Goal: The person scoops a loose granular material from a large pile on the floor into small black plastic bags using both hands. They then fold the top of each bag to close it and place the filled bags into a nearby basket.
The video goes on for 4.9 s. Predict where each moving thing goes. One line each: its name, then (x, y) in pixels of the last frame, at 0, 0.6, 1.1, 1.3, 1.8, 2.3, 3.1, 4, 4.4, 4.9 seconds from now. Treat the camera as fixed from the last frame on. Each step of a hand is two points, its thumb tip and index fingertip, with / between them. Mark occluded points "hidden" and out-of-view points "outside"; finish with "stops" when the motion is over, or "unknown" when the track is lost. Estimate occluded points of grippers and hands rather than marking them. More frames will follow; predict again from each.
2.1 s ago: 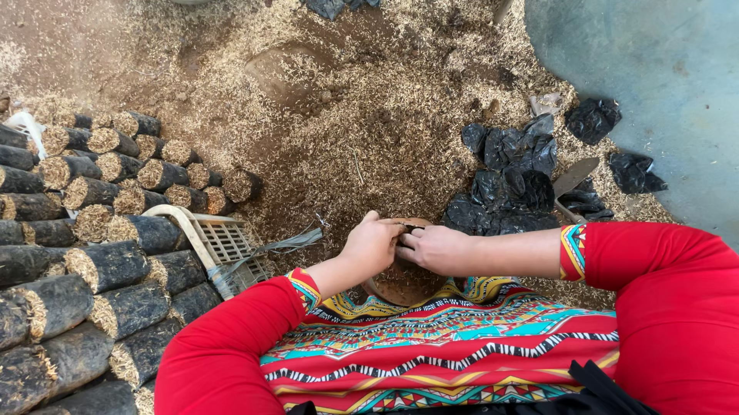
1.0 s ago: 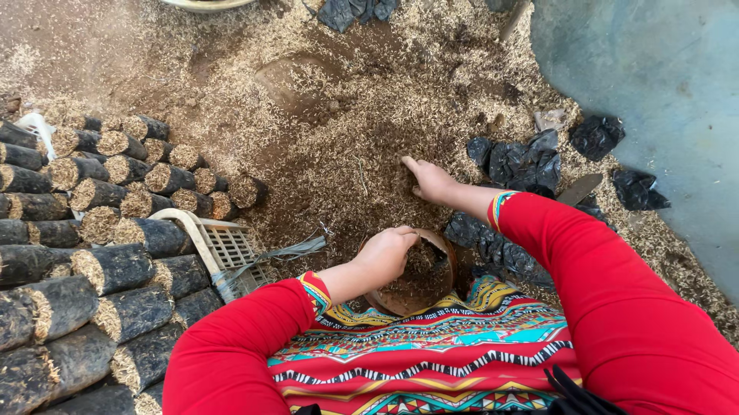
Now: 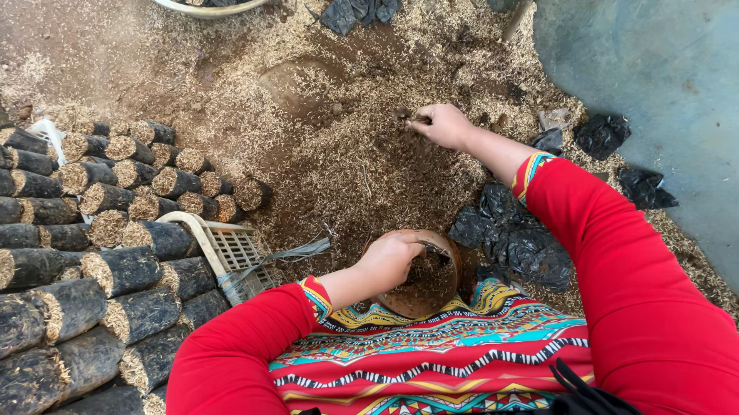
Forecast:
small black plastic bag: (426, 262) (427, 261) (424, 261) (424, 259) (419, 256) (407, 254) (401, 244) (416, 274) (415, 284) (413, 262)
left hand: (406, 263)/(420, 254) (405, 264)/(422, 251) (401, 264)/(422, 247) (404, 264)/(422, 244) (405, 261)/(411, 247) (391, 252)/(405, 236) (392, 250)/(400, 232) (383, 284)/(390, 275) (404, 288)/(410, 277) (394, 259)/(398, 256)
right hand: (411, 128)/(419, 131) (403, 136)/(413, 125) (408, 174)/(395, 172) (418, 145)/(402, 129) (417, 202)/(396, 193) (406, 214)/(399, 206) (433, 270)/(417, 267) (489, 271)/(473, 239) (476, 254)/(471, 239) (410, 230)/(412, 200)

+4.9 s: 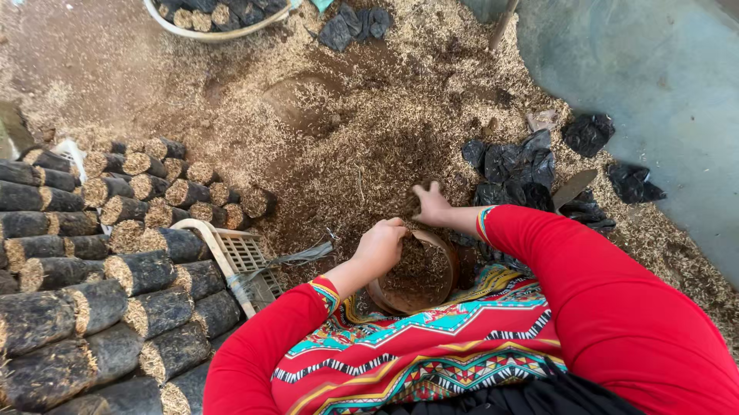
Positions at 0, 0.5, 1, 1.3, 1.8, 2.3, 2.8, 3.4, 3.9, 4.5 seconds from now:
left hand: (395, 243)/(399, 240) (397, 238)/(405, 220) (388, 244)/(402, 220) (394, 244)/(404, 228) (408, 262)/(418, 243) (399, 237)/(383, 230) (406, 262)/(404, 285) (408, 265)/(414, 284) (404, 261)/(413, 279) (403, 243)/(391, 245)
right hand: (413, 219)/(416, 190) (426, 221)/(411, 212) (424, 253)/(402, 242) (433, 246)/(416, 245) (422, 205)/(398, 192) (428, 218)/(413, 207) (424, 256)/(405, 235) (420, 245)/(412, 235) (434, 259)/(413, 250) (431, 248)/(413, 241)

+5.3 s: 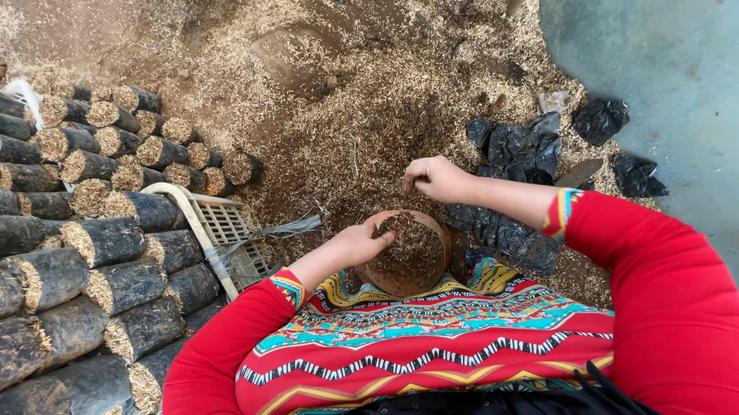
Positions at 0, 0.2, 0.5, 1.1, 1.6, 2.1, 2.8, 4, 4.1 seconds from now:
left hand: (394, 235)/(375, 234) (397, 242)/(383, 260) (391, 240)/(375, 246) (384, 223)/(382, 222) (385, 226)/(380, 228) (387, 220)/(382, 219) (365, 228)/(365, 217) (393, 235)/(389, 214) (391, 238)/(387, 231)
right hand: (417, 189)/(402, 190) (414, 194)/(383, 188) (413, 193)/(404, 187) (414, 248)/(391, 238) (421, 236)/(403, 230) (424, 243)/(394, 235) (411, 205)/(405, 202) (428, 218)/(414, 207) (415, 236)/(396, 225)

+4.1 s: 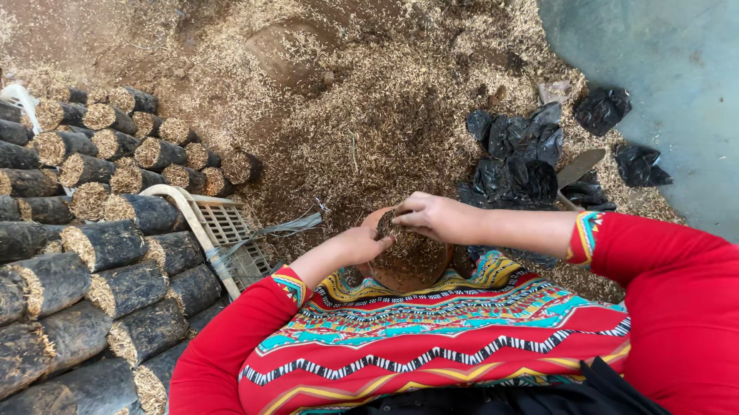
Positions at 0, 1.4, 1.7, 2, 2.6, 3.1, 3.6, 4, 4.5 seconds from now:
small black plastic bag: (400, 229) (401, 228) (399, 230) (399, 230) (396, 230) (395, 225) (379, 206) (284, 177) (249, 187)
left hand: (390, 237)/(385, 229) (391, 220)/(386, 202) (386, 217)/(389, 209) (385, 219)/(382, 203) (385, 222)/(378, 204) (376, 227)/(379, 210) (359, 202)/(356, 208) (280, 188)/(283, 187) (246, 193)/(243, 193)
right hand: (413, 234)/(394, 223) (422, 241)/(400, 233) (423, 244)/(399, 239) (427, 239)/(401, 232) (422, 236)/(400, 236) (409, 223)/(419, 216) (396, 196)/(401, 187) (419, 201)/(419, 196) (444, 213)/(441, 207)

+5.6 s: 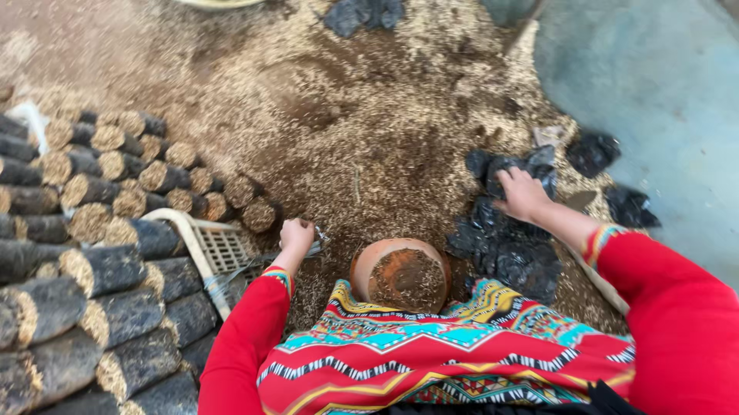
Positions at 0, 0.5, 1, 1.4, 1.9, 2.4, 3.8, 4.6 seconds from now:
small black plastic bag: (505, 179) (503, 176) (444, 190) (440, 188) (436, 186) (438, 175) (440, 171) (432, 183)
left hand: (313, 221)/(308, 225) (347, 223)/(343, 219) (440, 189)/(425, 172) (421, 174)/(425, 178) (418, 166)/(417, 169) (415, 160)/(412, 166) (438, 190)/(424, 164) (422, 181)/(422, 180)
right hand: (495, 205)/(498, 175) (501, 193)/(496, 191) (456, 174)/(449, 170) (458, 168)/(455, 165) (450, 175)/(454, 161) (471, 159)/(467, 160) (449, 175)/(456, 180) (437, 192)/(438, 182)

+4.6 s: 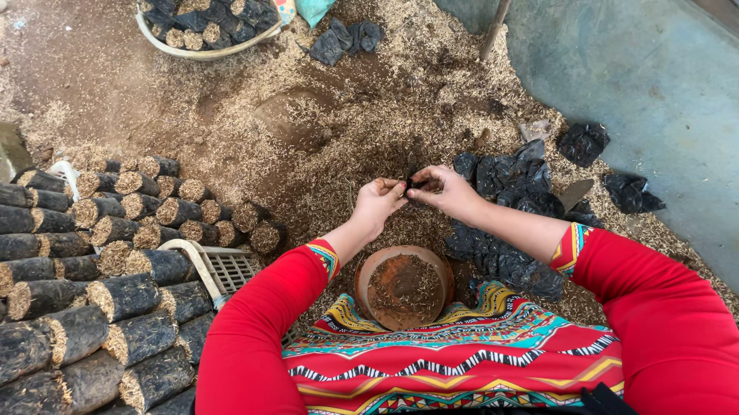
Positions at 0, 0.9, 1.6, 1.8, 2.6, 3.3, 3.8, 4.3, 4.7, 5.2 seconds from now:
small black plastic bag: (410, 187) (401, 193) (402, 197) (396, 193) (396, 211) (401, 256) (392, 261) (401, 269) (406, 272) (415, 281)
left hand: (401, 186)/(402, 185) (388, 191)/(381, 180) (379, 209)/(395, 185) (377, 215)/(387, 203) (372, 206)/(378, 200) (389, 256)/(392, 244) (385, 256)/(384, 245) (390, 273)/(401, 259) (392, 276)/(396, 272) (404, 280)/(407, 275)
right hand: (414, 194)/(415, 185) (419, 190)/(420, 179) (417, 195)/(416, 185) (408, 191)/(410, 185) (418, 227)/(408, 214) (382, 223)/(382, 210) (416, 268)/(396, 251) (418, 278)/(410, 275) (432, 284)/(430, 289) (377, 202)/(374, 201)

